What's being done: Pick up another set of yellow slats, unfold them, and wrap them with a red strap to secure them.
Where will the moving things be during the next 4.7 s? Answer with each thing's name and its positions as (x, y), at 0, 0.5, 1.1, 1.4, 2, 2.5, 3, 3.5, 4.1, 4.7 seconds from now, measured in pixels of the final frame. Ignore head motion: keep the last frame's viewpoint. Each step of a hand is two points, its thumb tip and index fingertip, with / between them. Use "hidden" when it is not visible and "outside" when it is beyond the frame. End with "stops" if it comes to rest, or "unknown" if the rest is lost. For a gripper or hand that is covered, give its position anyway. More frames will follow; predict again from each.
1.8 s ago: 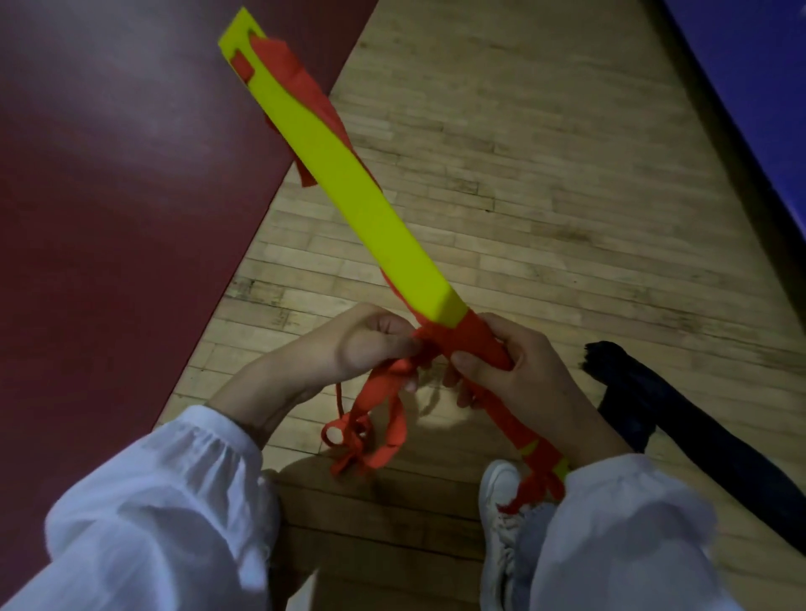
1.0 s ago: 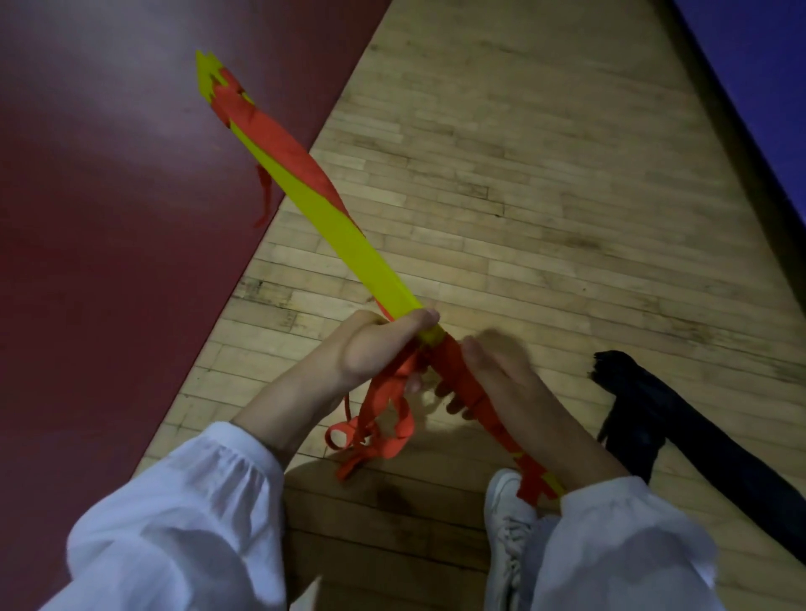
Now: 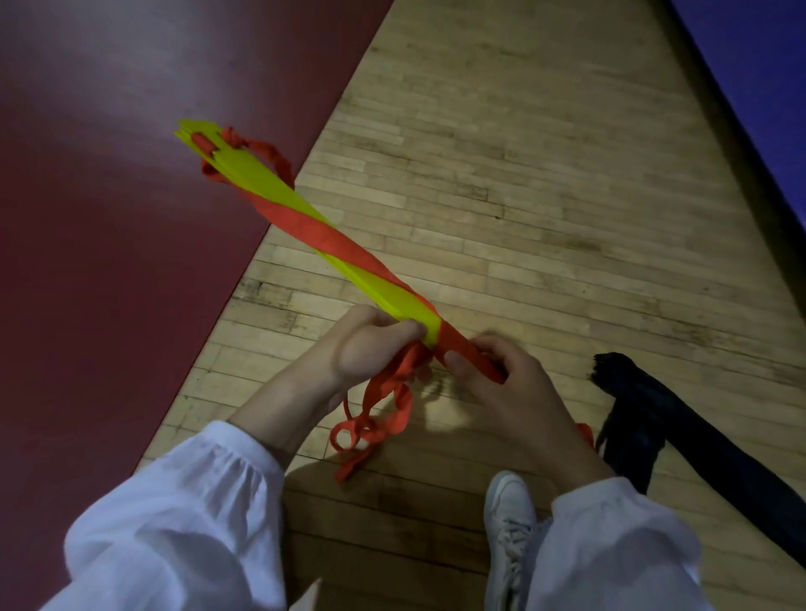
yellow slats with red strap: (405, 306) (410, 310) (400, 308) (401, 304) (412, 308) (420, 319) (429, 321) (438, 312) (435, 336) (431, 353)
left hand: (422, 328)/(428, 357) (425, 338)/(432, 373) (439, 296)/(441, 353) (441, 312)/(438, 362) (448, 310)/(427, 385) (432, 328)/(433, 363) (444, 335)/(435, 374) (436, 316)/(423, 367) (429, 344)/(432, 377) (435, 325)/(434, 363)
right hand: (450, 353)/(450, 342) (455, 357)/(459, 352) (444, 374)/(477, 365) (440, 371)/(444, 375) (477, 341)/(454, 382) (456, 352)/(452, 355) (475, 351)/(459, 363) (463, 343)/(485, 358) (449, 372)/(492, 377) (439, 389)/(477, 380)

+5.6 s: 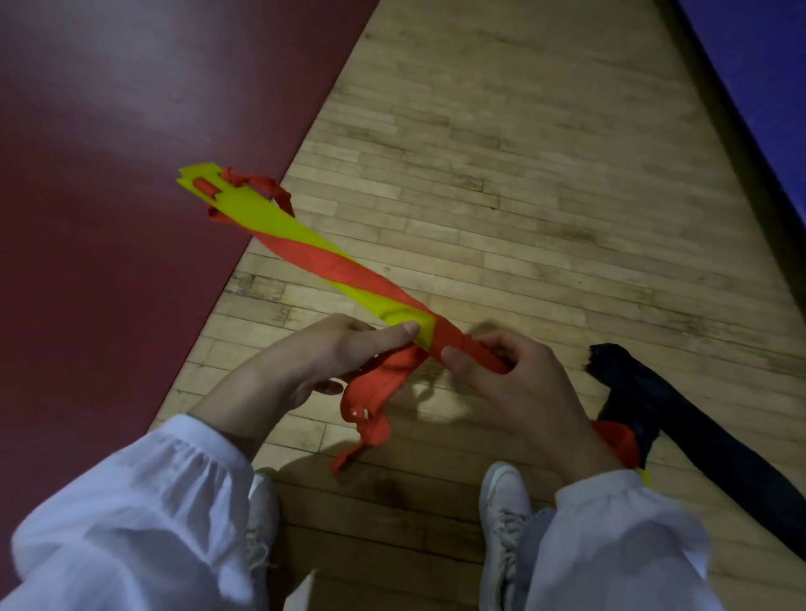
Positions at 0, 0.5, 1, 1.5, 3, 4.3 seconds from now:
yellow slats with red strap: (435, 331) (431, 327) (428, 337) (435, 345) hidden (448, 360)
left hand: (422, 320)/(405, 366) (418, 335)/(414, 365) (423, 291)/(423, 359) (448, 331)/(413, 371) unknown
right hand: (448, 351)/(458, 347) (430, 370)/(465, 357) (430, 382)/(476, 365) (434, 362)/(429, 380) unknown

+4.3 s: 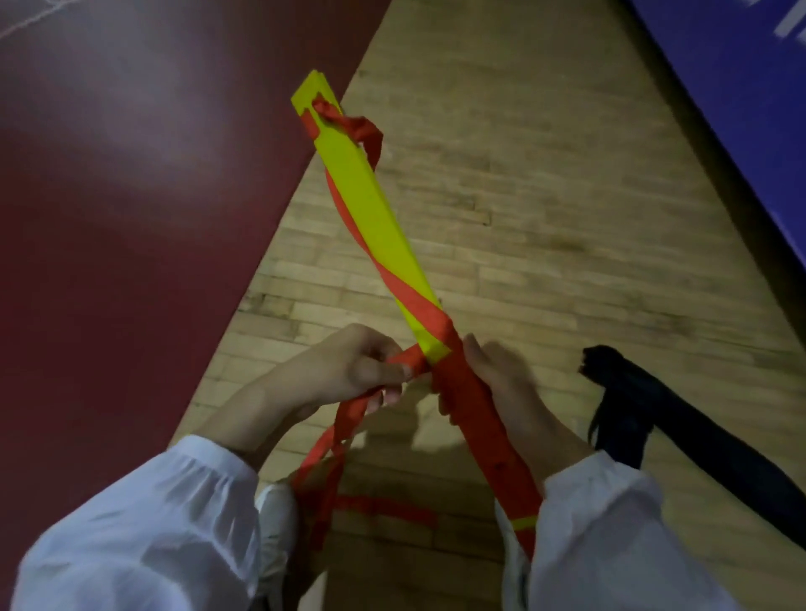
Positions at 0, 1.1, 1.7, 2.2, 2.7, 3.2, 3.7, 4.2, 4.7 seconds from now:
yellow slats with red strap: (443, 350) (435, 350) (424, 337) (406, 346) (426, 349) (425, 348) (430, 349) (426, 352) (424, 361)
left hand: (414, 370)/(404, 384) (431, 346)/(429, 377) (412, 311)/(424, 355) (409, 315)/(419, 357) (427, 315)/(423, 378) (417, 322)/(419, 368) (414, 342)/(420, 377) (418, 314)/(419, 367) (411, 319)/(418, 360)
right hand: (461, 332)/(430, 381) (442, 358)/(429, 356) (417, 347)/(431, 333) (418, 335)/(416, 358) (444, 334)/(422, 371) (440, 337)/(423, 356) (436, 347)/(437, 351) (430, 359)/(446, 352) (441, 337)/(429, 366)

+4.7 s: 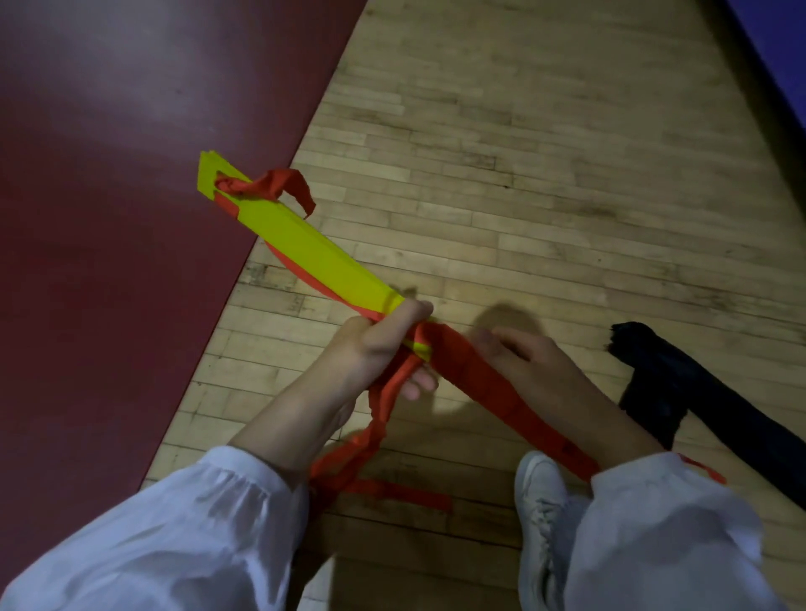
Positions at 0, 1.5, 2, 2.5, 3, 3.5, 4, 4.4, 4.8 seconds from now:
yellow slats with red strap: (451, 353) (465, 346) (458, 350) (466, 365) (469, 346) (461, 344) (466, 338) (463, 347) (464, 361)
left hand: (435, 301)/(443, 351) (438, 332)/(444, 377) (438, 298)/(444, 370) (453, 305)/(452, 369) (449, 294)/(441, 359) (430, 325)/(435, 353) (446, 313)/(452, 345) (437, 283)/(442, 357) (429, 286)/(436, 349)
right hand: (475, 325)/(455, 357) (466, 336)/(467, 347) (454, 360)/(476, 354) (469, 340)/(446, 389) (483, 327)/(457, 360) (463, 337)/(462, 339) (470, 342)/(484, 340) (459, 361)/(484, 351) (475, 335)/(464, 352)

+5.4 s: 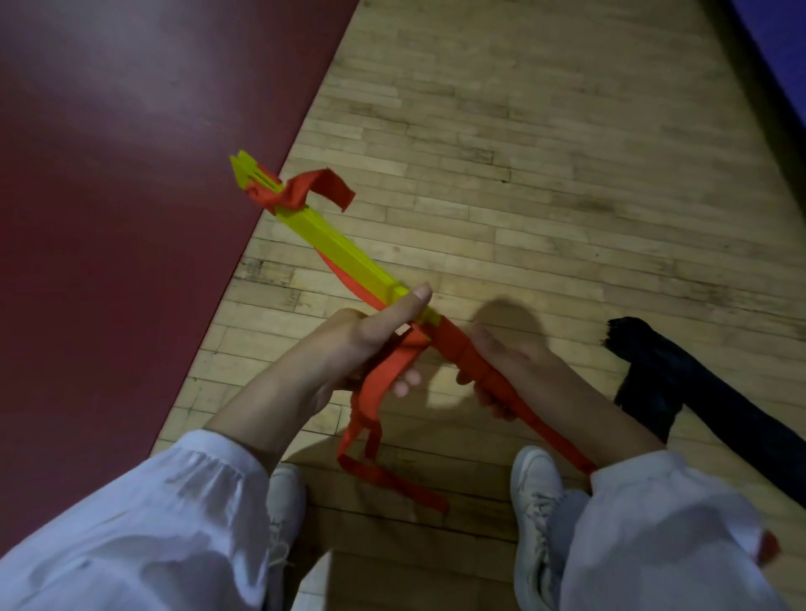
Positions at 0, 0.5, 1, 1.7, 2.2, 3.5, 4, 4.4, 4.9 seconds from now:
yellow slats with red strap: (472, 360) (472, 360) (475, 359) (467, 350) (480, 370) (487, 354) (486, 353) (483, 378) (493, 381)
left hand: (435, 284)/(437, 354) (425, 298)/(425, 345) (418, 315)/(428, 353) (417, 279)/(424, 351) (435, 290)/(439, 349) (425, 308)/(432, 346) (422, 275)/(433, 351) (419, 282)/(426, 339) (433, 283)/(439, 347)
right hand: (473, 322)/(452, 381) (465, 329)/(463, 365) (466, 333)/(463, 355) (459, 350)/(479, 345) (484, 330)/(452, 377) (472, 331)/(477, 346) (463, 350)/(489, 342) (476, 330)/(476, 356) (477, 328)/(457, 387)

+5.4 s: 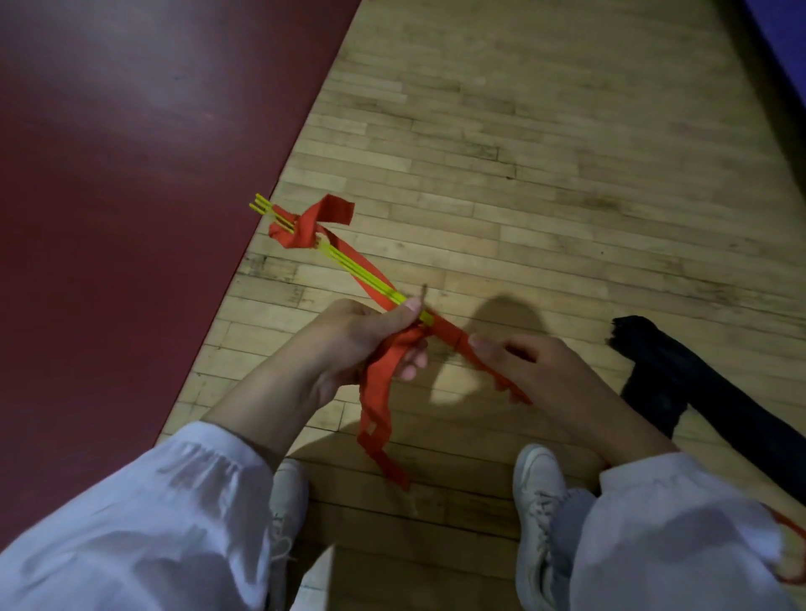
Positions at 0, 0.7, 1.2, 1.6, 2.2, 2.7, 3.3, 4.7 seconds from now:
yellow slats with red strap: (497, 373) (499, 355) (498, 360) (497, 388) (505, 380) (510, 376) (519, 377) (520, 396)
left hand: (429, 296)/(433, 344) (426, 302)/(443, 346) (425, 276)/(447, 345) (427, 276)/(444, 347) (427, 286)/(433, 348) (427, 300)/(438, 346) (429, 304)/(443, 336) (438, 290)/(430, 344)
right hand: (481, 333)/(470, 366) (471, 346)/(490, 348) (466, 362)/(501, 357) (467, 353)/(464, 361) (481, 327)/(463, 345) (491, 319)/(470, 356) (467, 353)/(475, 348) (482, 326)/(464, 360)

